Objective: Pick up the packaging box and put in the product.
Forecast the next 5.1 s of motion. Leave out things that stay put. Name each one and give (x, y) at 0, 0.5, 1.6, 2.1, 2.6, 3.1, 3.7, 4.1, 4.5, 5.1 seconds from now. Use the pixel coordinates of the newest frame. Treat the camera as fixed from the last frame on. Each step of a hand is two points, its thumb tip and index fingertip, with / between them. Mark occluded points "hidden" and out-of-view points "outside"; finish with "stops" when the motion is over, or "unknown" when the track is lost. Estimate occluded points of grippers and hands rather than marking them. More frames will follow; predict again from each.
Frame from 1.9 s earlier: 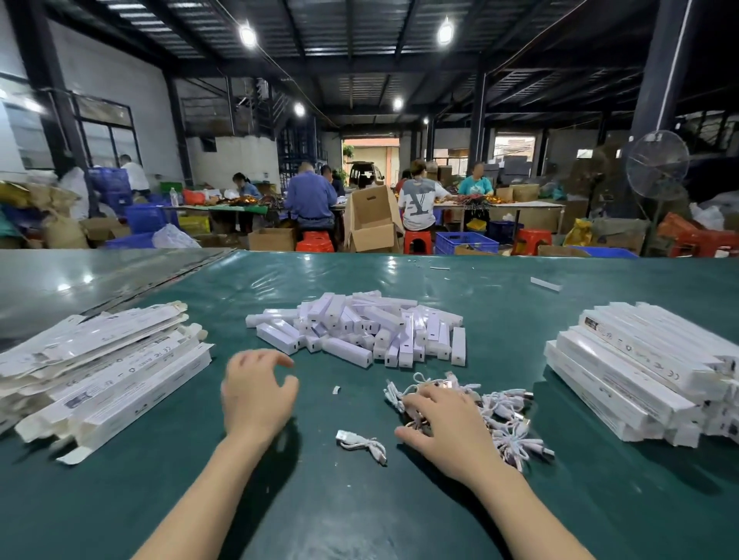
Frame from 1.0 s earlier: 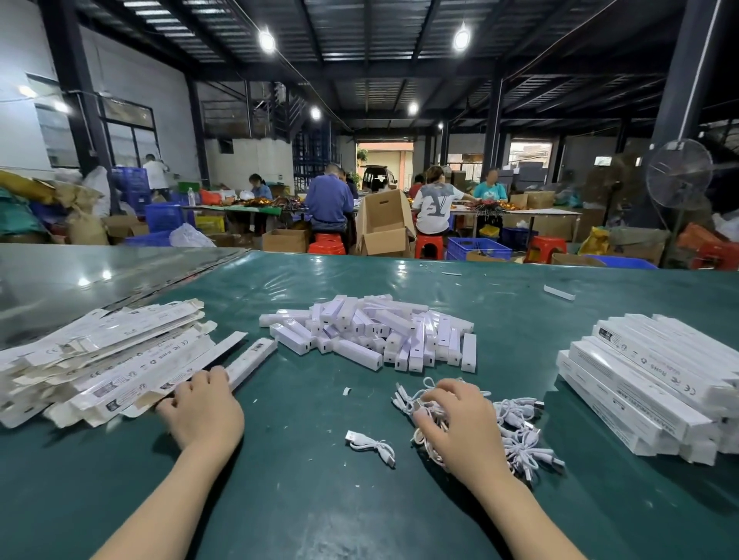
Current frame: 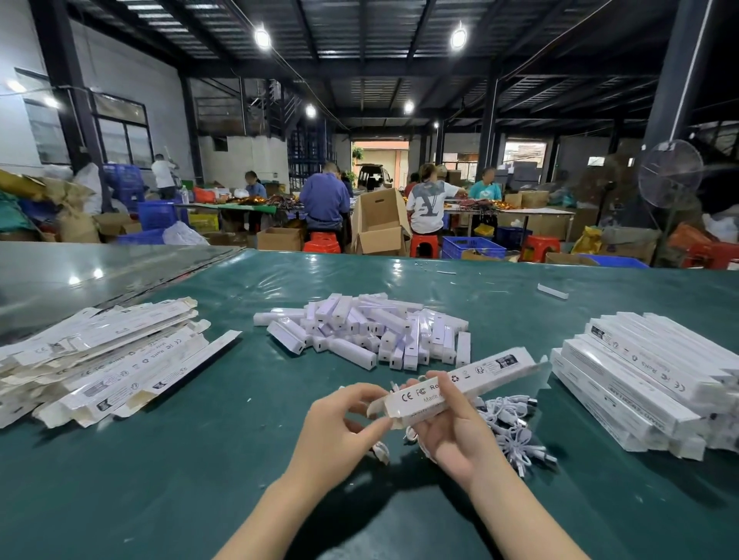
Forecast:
long white printed packaging box: (457, 384) (457, 382) (454, 385) (456, 393) (458, 395) (449, 392) (379, 375) (336, 390) (311, 381) (316, 387)
left hand: (385, 420)/(395, 400) (385, 403)/(370, 397) (399, 411)/(394, 412) (393, 398)/(386, 400) (394, 392)/(397, 389) (405, 402)/(406, 380) (306, 364)/(292, 348) (329, 379)/(321, 375) (308, 371)/(311, 373) (328, 371)/(340, 372)
right hand: (433, 378)/(424, 377) (421, 372)/(405, 374) (420, 375)/(406, 377) (419, 372)/(398, 375) (425, 364)/(398, 374) (441, 386)/(401, 370) (420, 378)/(422, 375) (384, 374)/(377, 385) (415, 350)/(407, 348) (415, 370)/(411, 366)

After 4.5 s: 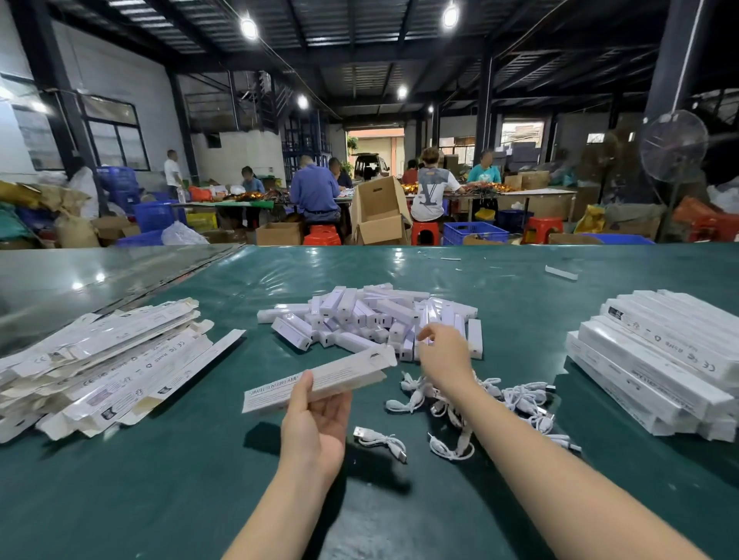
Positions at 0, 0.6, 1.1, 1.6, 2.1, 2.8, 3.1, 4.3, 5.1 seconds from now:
long white printed packaging box: (320, 381) (328, 388) (302, 389) (307, 383) (323, 373) (293, 382) (316, 381) (321, 394) (310, 390)
white stick-shaped device: hidden (435, 338) (409, 390) (399, 367) (402, 375) hidden hidden hidden hidden
coiled white USB cable: hidden hidden hidden hidden (411, 404) (405, 401) (399, 421) (391, 382) (398, 389)
left hand: (316, 369)/(319, 371) (336, 368)/(349, 368) (319, 367)/(329, 371) (329, 370)/(345, 382) (344, 372)/(364, 376) (322, 366)/(339, 374) (337, 375)/(351, 375) (351, 387)/(355, 383) (348, 383)/(350, 375)
right hand: (425, 340)/(417, 338) (426, 361)/(422, 358) (427, 368)/(431, 365) (418, 362)/(432, 341) (388, 397)/(396, 370) (411, 408)/(408, 403) (386, 414)/(402, 413) (388, 396)/(401, 367) (394, 400)/(372, 350)

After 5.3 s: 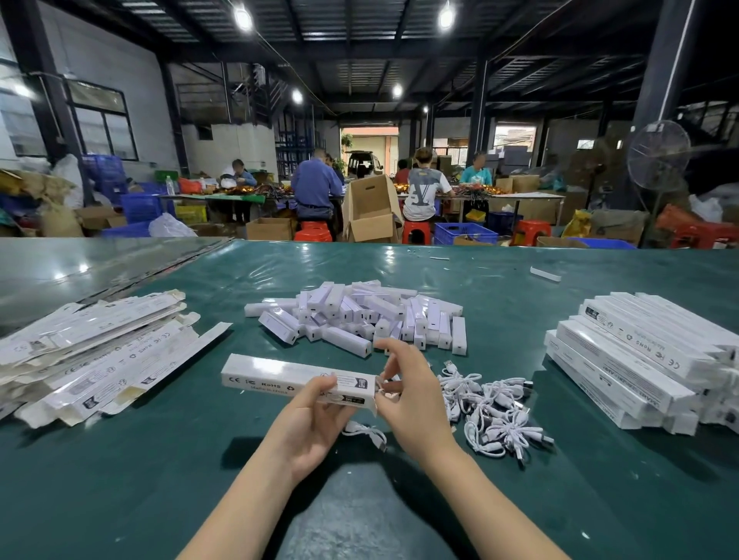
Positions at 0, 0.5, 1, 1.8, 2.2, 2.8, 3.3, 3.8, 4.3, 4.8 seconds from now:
long white printed packaging box: (300, 381) (300, 383) (305, 377) (307, 376) (307, 377) (305, 372) (303, 372) (313, 377) (298, 385) (381, 354)
left hand: (340, 377)/(347, 375) (341, 375)/(349, 374) (346, 373)/(356, 371) (347, 373)/(351, 369) (347, 374)/(353, 372) (341, 364)/(349, 360) (343, 366)/(338, 363) (353, 374)/(348, 369) (342, 364)/(342, 354) (331, 348)/(356, 359)
right hand: (382, 390)/(367, 342) (377, 394)/(379, 362) (383, 389)/(373, 372) (381, 386)/(381, 377) (382, 377)/(391, 372) (383, 368)/(392, 368) (380, 372)/(387, 371) (389, 368)/(388, 369) (352, 365)/(361, 339) (371, 355)/(373, 350)

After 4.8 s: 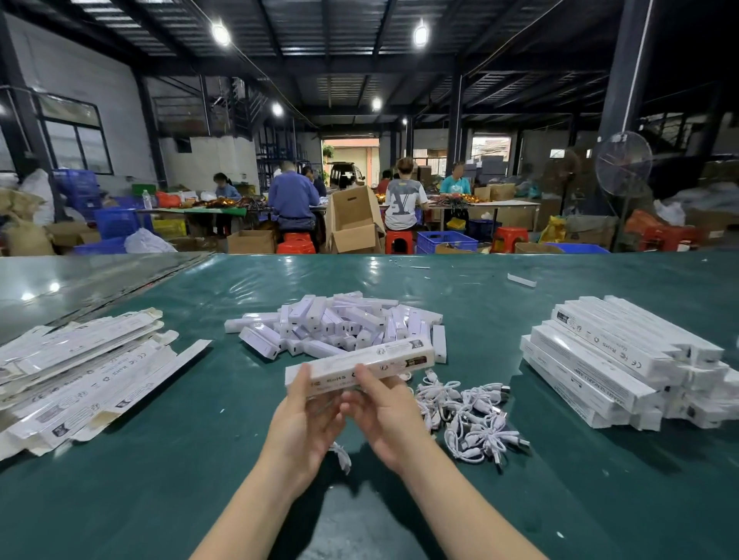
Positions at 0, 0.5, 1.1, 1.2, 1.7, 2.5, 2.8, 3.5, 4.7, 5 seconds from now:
long white printed packaging box: (360, 366) (598, 331) (584, 333) stops
bunch of flattened white boxes: (73, 378) (73, 378) (73, 378) (65, 379) (87, 371) (143, 375) (175, 384) (165, 395) stops
long white printed packaging box: hidden hidden hidden hidden hidden (188, 371) (229, 375) (414, 360) (417, 388) (427, 385)
left hand: (310, 362)/(336, 372) (318, 373)/(342, 391) (186, 366)/(170, 331) (161, 385)/(129, 326) (133, 406)/(73, 367) (165, 408)/(146, 386) (217, 416)/(189, 391) (363, 407)/(373, 377) (335, 409)/(328, 392) (341, 407)/(343, 378)
right hand: (350, 368)/(352, 363) (542, 314)/(546, 318) (441, 380)/(427, 375) (435, 388)/(421, 384) (430, 395)/(416, 395) (427, 398)/(414, 398) (412, 398)/(399, 400) (370, 384)/(374, 376) (380, 393)/(375, 378) (388, 383)/(383, 381)

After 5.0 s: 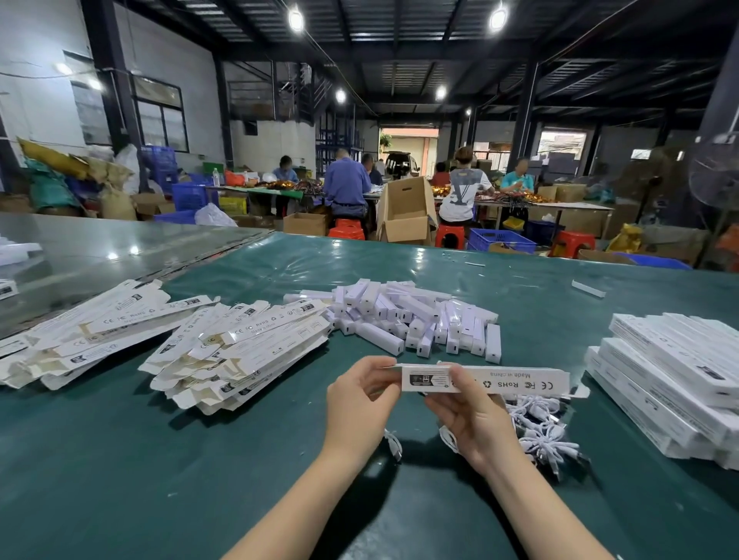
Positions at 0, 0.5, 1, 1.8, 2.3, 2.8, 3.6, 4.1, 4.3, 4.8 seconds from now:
long white printed packaging box: (484, 381) (490, 378) (485, 378) (487, 374) (430, 357) (366, 364) (336, 377) (340, 360) (338, 362) (331, 358)
white stick-shaped device: hidden hidden hidden hidden hidden hidden (427, 308) (439, 335) (430, 354) (430, 356)
left hand: (394, 389)/(400, 361) (429, 408)/(425, 387) (419, 395)/(423, 377) (415, 378)/(425, 353) (370, 351)/(348, 346) (347, 346)/(305, 322) (337, 362)/(343, 357) (333, 343)/(347, 346) (349, 338)/(359, 335) (333, 341)/(335, 340)
right hand: (444, 374)/(437, 370) (483, 372)/(447, 367) (462, 362)/(440, 373) (463, 350)/(446, 357) (394, 362)/(393, 366) (422, 368)/(420, 351) (402, 325)/(417, 338) (408, 348)/(414, 335) (407, 371)/(405, 349) (397, 375)/(395, 352)

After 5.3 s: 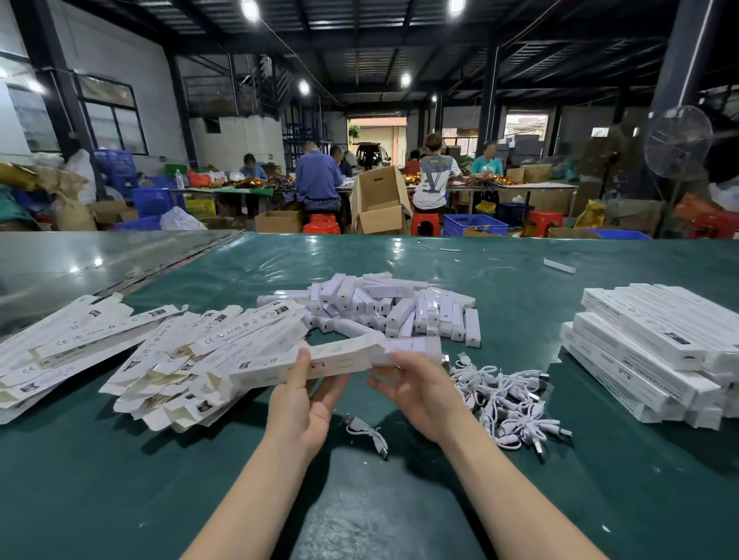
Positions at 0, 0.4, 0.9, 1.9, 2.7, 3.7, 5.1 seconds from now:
long white printed packaging box: (307, 363) (295, 361) (305, 352) (324, 369) (320, 363) (314, 363) (297, 362)
white stick-shaped device: (402, 351) (389, 341) hidden hidden hidden hidden hidden
coiled white USB cable: hidden hidden (431, 363) (407, 337) (395, 366) (395, 351) (373, 355)
left hand: (311, 345)/(316, 342) (304, 344)/(312, 340) (310, 341)/(331, 339) (340, 361)/(346, 354) (337, 363)/(343, 350) (334, 357)/(335, 350) (336, 357)/(336, 347)
right hand: (374, 355)/(372, 347) (422, 325)/(374, 325) (375, 387)/(368, 385) (414, 332)/(408, 330) (389, 381)/(402, 374) (380, 360)/(394, 345) (375, 347)/(369, 352)

